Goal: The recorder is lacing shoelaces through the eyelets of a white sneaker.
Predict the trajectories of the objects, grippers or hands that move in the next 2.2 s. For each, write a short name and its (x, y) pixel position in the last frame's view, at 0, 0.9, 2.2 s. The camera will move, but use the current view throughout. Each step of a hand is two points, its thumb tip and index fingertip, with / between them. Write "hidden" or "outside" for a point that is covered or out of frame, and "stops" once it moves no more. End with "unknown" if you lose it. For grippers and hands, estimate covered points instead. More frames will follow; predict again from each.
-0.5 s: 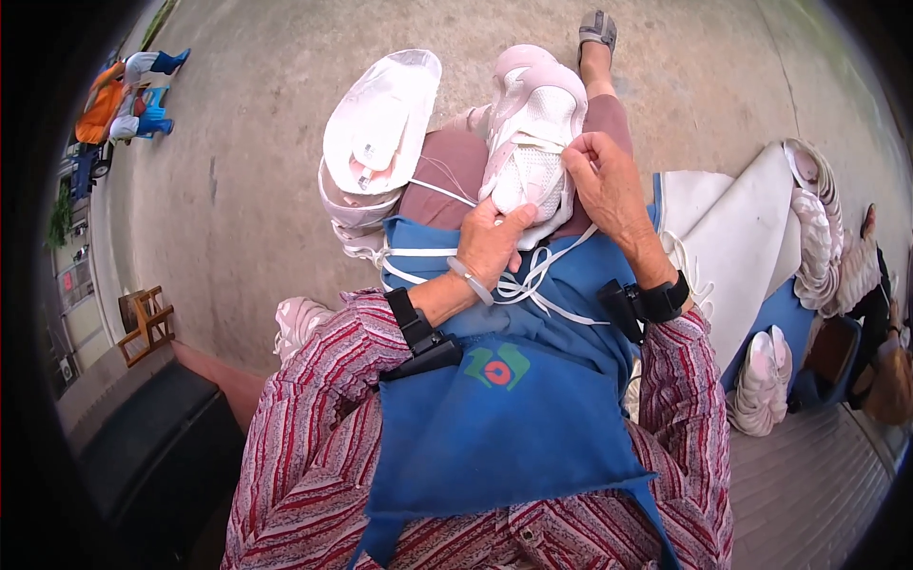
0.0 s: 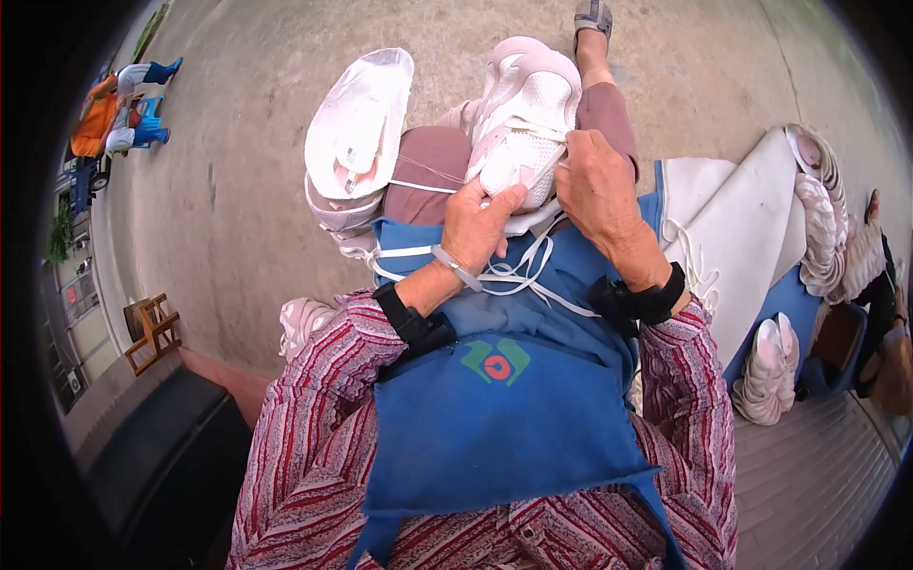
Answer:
white shoelace: (534, 131) (532, 134) (513, 131)
left hand: (522, 191)/(521, 187) (526, 208)/(529, 234) (502, 146)/(503, 114)
right hand: (560, 163)/(572, 151) (556, 167)/(565, 137) (527, 150)/(541, 141)

